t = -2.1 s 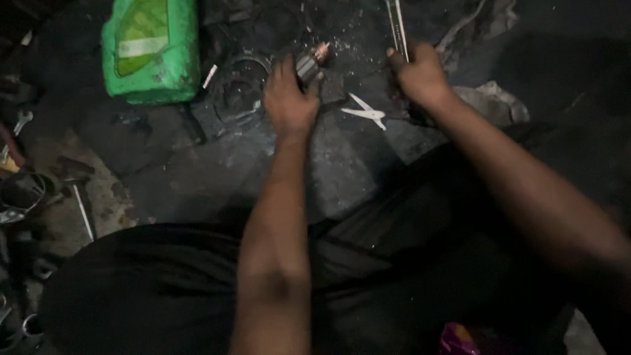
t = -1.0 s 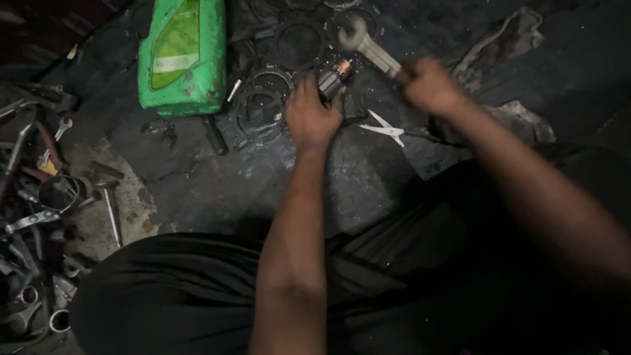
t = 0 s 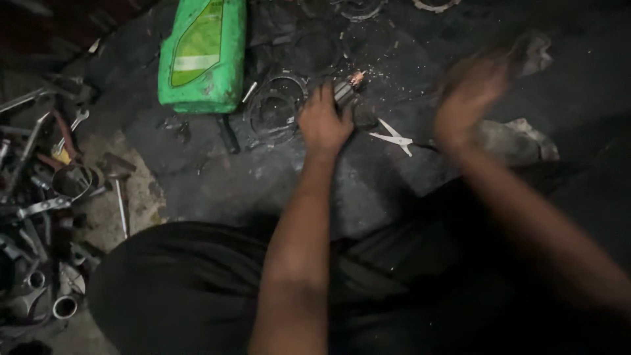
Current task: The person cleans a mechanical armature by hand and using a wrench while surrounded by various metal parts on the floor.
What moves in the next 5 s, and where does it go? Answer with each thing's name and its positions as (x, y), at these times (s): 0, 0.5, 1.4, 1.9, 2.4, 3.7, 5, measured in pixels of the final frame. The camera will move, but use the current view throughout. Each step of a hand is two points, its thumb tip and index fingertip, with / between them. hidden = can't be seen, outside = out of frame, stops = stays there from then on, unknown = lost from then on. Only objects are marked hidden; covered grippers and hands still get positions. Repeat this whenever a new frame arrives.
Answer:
large silver open-end wrench: (399, 70) (383, 92) (421, 64) (411, 61) hidden (387, 74) hidden
left hand: (350, 105)/(327, 80) (347, 107)/(323, 84) (351, 109)/(324, 87) (352, 104)/(324, 89) (352, 100)/(326, 87) (344, 109)/(325, 81) (339, 118)/(321, 90)
right hand: (406, 107)/(400, 107) (404, 111)/(402, 112) (419, 80)/(418, 86) (411, 76)/(413, 77) (466, 44)/(451, 57) (391, 93)/(392, 94) (439, 45)/(423, 58)

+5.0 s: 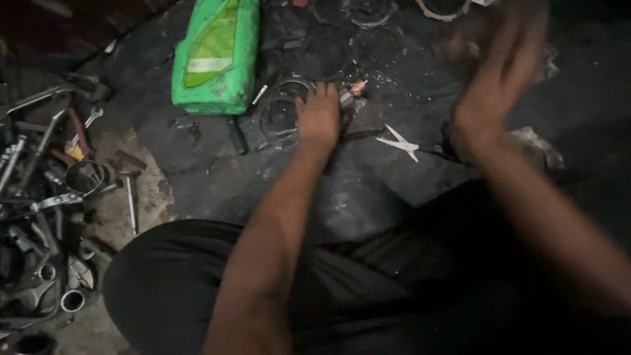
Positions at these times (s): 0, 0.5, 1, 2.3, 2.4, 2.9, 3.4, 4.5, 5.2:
metal armature with copper end: (344, 98) (344, 98) (345, 112) (348, 117) (345, 126) (343, 98) (343, 99) (371, 87) (376, 88)
large silver open-end wrench: hidden (378, 115) (411, 56) (397, 119) (396, 124) hidden hidden (446, 91) (446, 91)
left hand: (347, 118)/(330, 90) (343, 118)/(329, 91) (334, 113)/(332, 91) (347, 135)/(334, 109) (343, 128)/(333, 107) (342, 114)/(329, 93) (340, 110)/(330, 94) (356, 102)/(361, 53) (360, 107)/(368, 57)
right hand: (448, 48)/(432, 60) (389, 142)/(390, 139) (400, 105)/(404, 100) (385, 165)/(387, 158) (403, 153)/(406, 143) (461, 79)/(454, 82) (625, 15)/(570, 22) (397, 82)/(390, 76) (398, 85)/(392, 73)

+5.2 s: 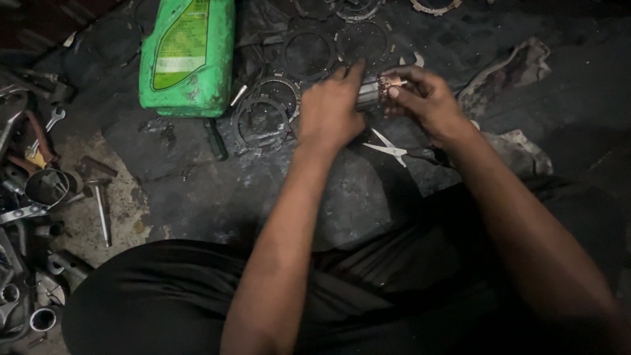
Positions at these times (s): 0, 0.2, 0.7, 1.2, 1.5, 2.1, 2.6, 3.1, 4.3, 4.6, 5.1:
metal armature with copper end: (368, 94) (368, 93) (366, 98) (338, 104) (337, 104) (336, 103) (342, 107) stops
scissors with dark handles: (396, 152) (396, 152) (396, 152) (397, 150) (397, 143) (397, 128) (387, 136) hidden (397, 136) (394, 140) (390, 135)
left hand: (350, 114)/(359, 58) (350, 113)/(359, 67) (355, 122)/(355, 80) (346, 129)/(327, 88) (345, 129)/(326, 87) (344, 129)/(327, 85) (348, 134)/(337, 86) (347, 135)/(345, 88) (350, 133)/(344, 87) (351, 135)/(343, 88) (344, 134)/(341, 92)
right hand: (393, 91)/(385, 76) (389, 93)/(384, 80) (385, 101)/(383, 87) (392, 151)/(395, 137) (406, 133)/(406, 127) (394, 135)/(400, 124) (373, 123)/(379, 115) (379, 115)/(381, 108) (381, 109)/(377, 106) (372, 110)/(379, 110) (369, 106)/(384, 102)

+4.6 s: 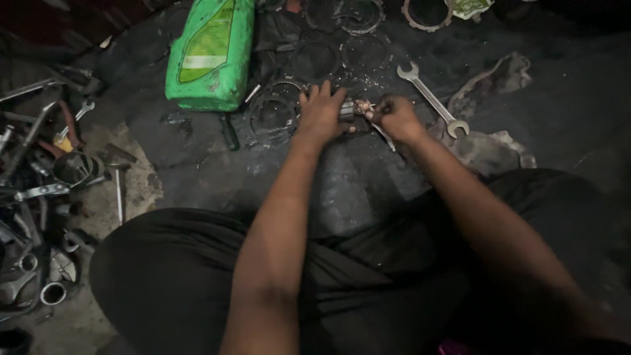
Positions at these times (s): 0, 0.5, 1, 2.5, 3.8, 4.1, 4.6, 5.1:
metal armature with copper end: (347, 109) (347, 110) (348, 106) (353, 111) (375, 105) (380, 104) (367, 101) (350, 109)
scissors with dark handles: (388, 140) (385, 133) (383, 127) hidden hidden hidden hidden (382, 96)
left hand: (350, 132)/(345, 92) (345, 133)/(343, 96) (356, 130)/(341, 98) (349, 133)/(349, 92) (380, 128)/(370, 90) (376, 126)/(368, 91) (364, 122)/(357, 80) (349, 129)/(341, 94)
right hand: (369, 114)/(376, 115) (367, 110)/(380, 106) (375, 103)/(372, 108) (376, 97)/(383, 87) (403, 70)/(416, 76) (405, 61)/(417, 72) (407, 62)/(418, 63) (378, 100)/(384, 88)

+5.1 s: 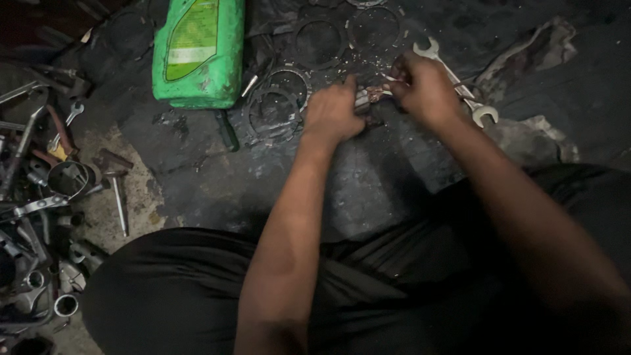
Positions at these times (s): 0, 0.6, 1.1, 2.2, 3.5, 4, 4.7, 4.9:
metal armature with copper end: (361, 98) (362, 99) (362, 98) (363, 99) (361, 100) (360, 83) (359, 57) (353, 51)
scissors with dark handles: (399, 84) hidden hidden hidden hidden hidden hidden (388, 74)
left hand: (361, 121)/(350, 80) (355, 121)/(350, 84) (359, 120)/(350, 80) (358, 121)/(352, 81) (366, 120)/(354, 79) (376, 104)/(358, 70) (378, 49)/(368, 44) (370, 44)/(362, 36)
right hand: (393, 86)/(401, 71) (382, 89)/(389, 73) (392, 74)/(400, 76) (386, 97)/(395, 83) (399, 66)/(418, 66) (387, 71)/(405, 73) (408, 57)/(448, 19) (387, 75)/(390, 74)

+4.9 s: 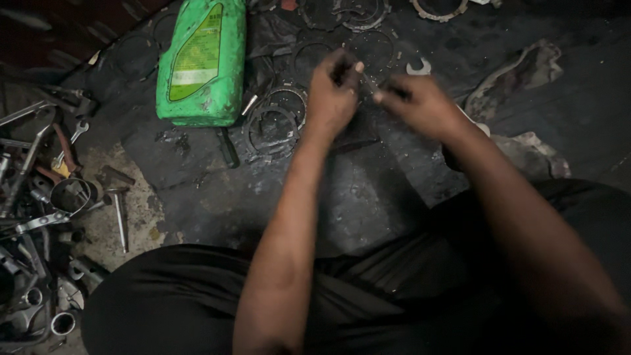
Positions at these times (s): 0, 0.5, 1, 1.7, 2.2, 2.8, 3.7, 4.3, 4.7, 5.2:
metal armature with copper end: (345, 73) (347, 115) stops
scissors with dark handles: (381, 94) (386, 119) (385, 122) (379, 127) (381, 125) (381, 127) (372, 128) hidden hidden hidden
left hand: (361, 66)/(354, 58) (360, 139)/(343, 98) (352, 138)/(336, 87) (351, 137)/(335, 82) (355, 134)/(328, 77) (353, 135)/(330, 80) (353, 135)/(340, 82) (355, 135)/(331, 83) (352, 131)/(338, 85) (356, 136)/(336, 97)
right hand: (379, 95)/(382, 94) (381, 119)/(389, 116) (377, 125)/(386, 119) (369, 125)/(382, 130) (370, 126)/(383, 124) (369, 126)/(381, 123) (364, 124)/(388, 123) (357, 119)/(367, 124) (365, 124)/(382, 124) (363, 126)/(378, 126)

